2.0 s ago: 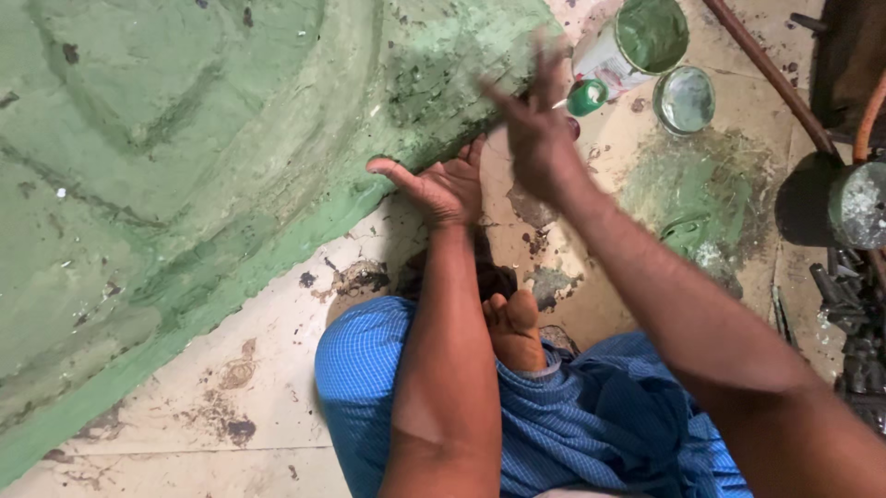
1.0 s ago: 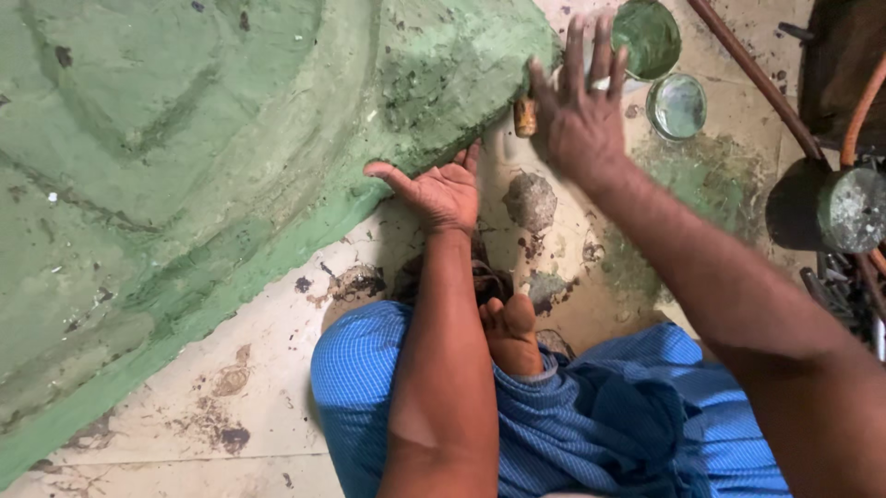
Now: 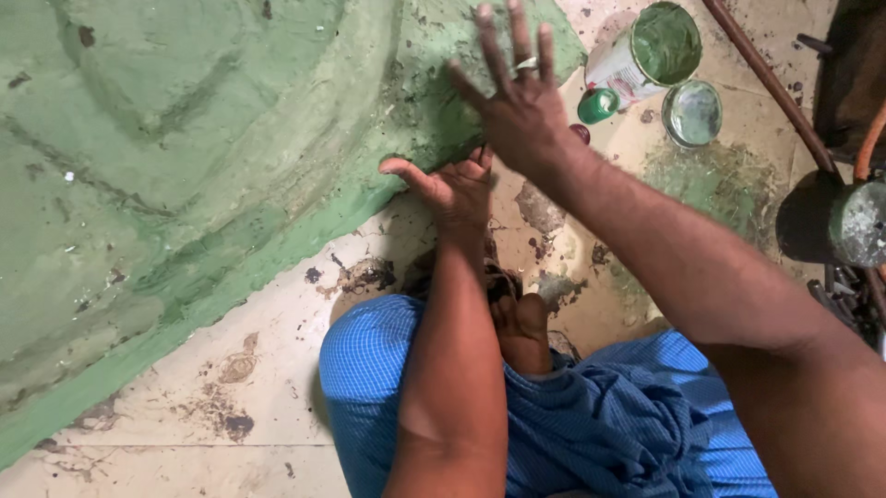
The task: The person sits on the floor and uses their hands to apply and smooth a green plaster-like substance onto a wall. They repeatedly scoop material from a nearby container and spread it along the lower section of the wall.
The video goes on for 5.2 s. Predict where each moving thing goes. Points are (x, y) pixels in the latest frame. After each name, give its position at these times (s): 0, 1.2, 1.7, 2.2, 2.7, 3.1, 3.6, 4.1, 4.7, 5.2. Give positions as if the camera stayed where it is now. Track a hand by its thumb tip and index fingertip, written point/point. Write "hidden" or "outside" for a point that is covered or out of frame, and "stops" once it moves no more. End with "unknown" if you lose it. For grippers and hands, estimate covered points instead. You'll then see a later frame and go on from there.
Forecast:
left hand: (381, 173)/(442, 111) (386, 185)/(429, 135) (379, 175)/(443, 123) (374, 171)/(434, 110) (378, 168)/(433, 108) (381, 168)/(436, 113) (384, 164)/(441, 110) (396, 163)/(439, 116) (408, 165)/(463, 123) (426, 179)/(472, 156)
right hand: (482, 108)/(439, 65) (460, 182)/(410, 159) (482, 187)/(440, 145) (530, 159)/(473, 123) (537, 127)/(476, 103) (575, 100)/(543, 44) (581, 86)/(556, 29) (607, 197)/(590, 142) (723, 378)/(748, 339) (722, 381)/(755, 343)

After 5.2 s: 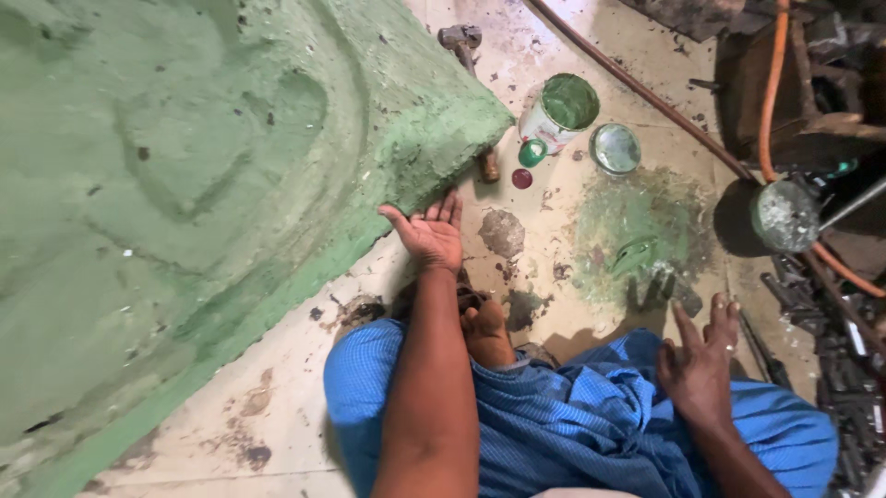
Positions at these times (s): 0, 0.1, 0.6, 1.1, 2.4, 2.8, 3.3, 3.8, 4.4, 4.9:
left hand: (381, 211)/(424, 192) (386, 212)/(428, 202) (411, 265)/(426, 255) (463, 265)/(460, 260) (501, 281)/(488, 277) (504, 283)/(488, 286) (503, 287)/(493, 283) (500, 286)/(490, 287) (498, 277)/(492, 271) (495, 284)/(490, 281)
right hand: (664, 344)/(677, 302) (673, 335)/(697, 294) (649, 276)/(666, 245) (624, 262)/(626, 235) (464, 91)/(445, 80) (434, 98)/(448, 88) (380, 74)/(423, 50) (406, 57)/(399, 10) (413, 106)/(382, 78) (370, 135)/(370, 101)

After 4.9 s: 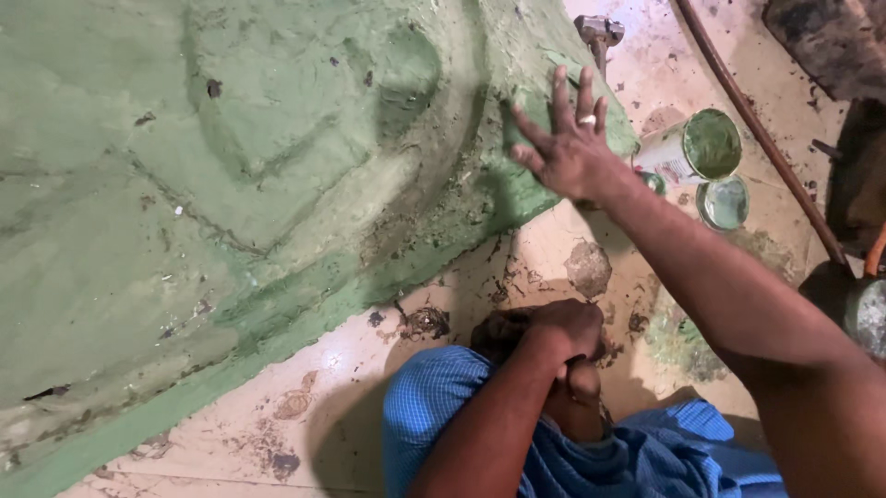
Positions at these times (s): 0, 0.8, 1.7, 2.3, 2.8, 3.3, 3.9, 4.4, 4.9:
right hand: (509, 154)/(510, 109) (517, 123)/(508, 88) (540, 108)/(485, 105) (554, 115)/(490, 102) (575, 132)/(535, 88) (607, 150)/(580, 90) (590, 127)/(600, 77) (553, 119)/(543, 77) (546, 97)/(555, 37)

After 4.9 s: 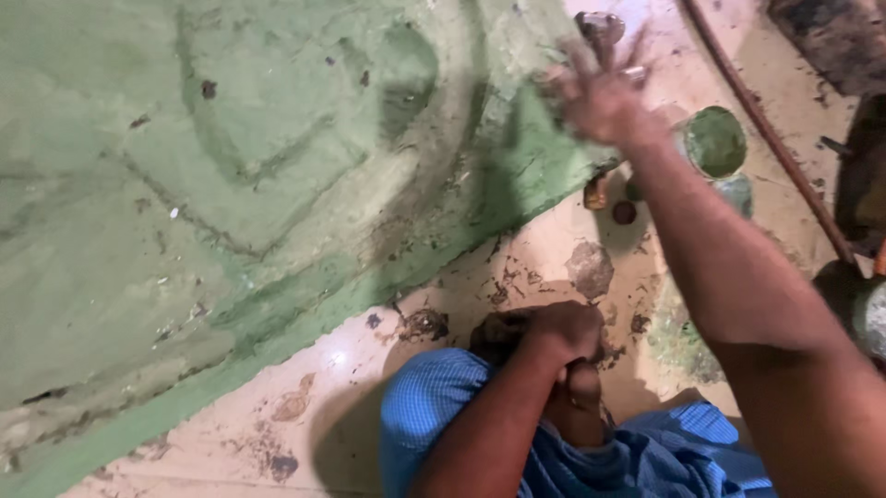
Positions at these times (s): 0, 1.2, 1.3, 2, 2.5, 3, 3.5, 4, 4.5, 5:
right hand: (541, 100)/(551, 38) (558, 84)/(584, 45) (546, 81)/(572, 46) (497, 146)/(512, 94) (491, 186)/(490, 133) (487, 149)/(480, 99) (566, 140)/(520, 93) (554, 121)/(540, 61) (573, 113)/(566, 50) (585, 122)/(583, 59)

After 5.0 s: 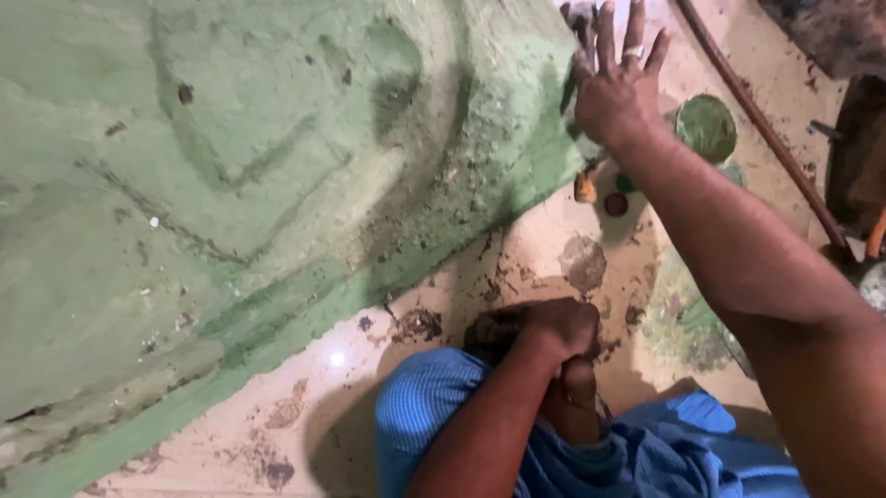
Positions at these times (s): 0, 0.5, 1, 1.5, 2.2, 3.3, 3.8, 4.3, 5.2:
right hand: (577, 117)/(574, 52) (578, 108)/(566, 50) (582, 93)/(572, 61) (573, 137)/(540, 92) (612, 151)/(582, 90) (620, 183)/(615, 140) (610, 192)/(610, 156) (738, 275)/(750, 232) (719, 350)/(726, 321)

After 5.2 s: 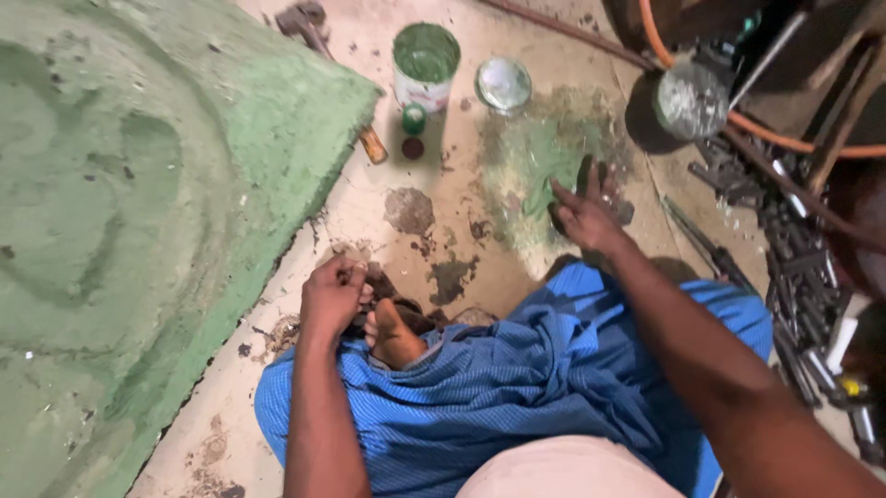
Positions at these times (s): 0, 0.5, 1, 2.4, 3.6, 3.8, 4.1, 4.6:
left hand: (362, 270)/(362, 276) (380, 281)/(383, 286) (397, 281)/(398, 282) (387, 284)/(392, 288) (380, 293)/(388, 303) (382, 290)/(387, 301) (383, 289)/(388, 301) (393, 284)/(401, 292)
right hand: (557, 214)/(553, 186) (479, 222)/(457, 176) (269, 222)/(215, 227) (263, 214)/(205, 229) (259, 209)/(204, 236) (273, 192)/(222, 191) (285, 198)/(230, 203) (265, 198)/(210, 189)

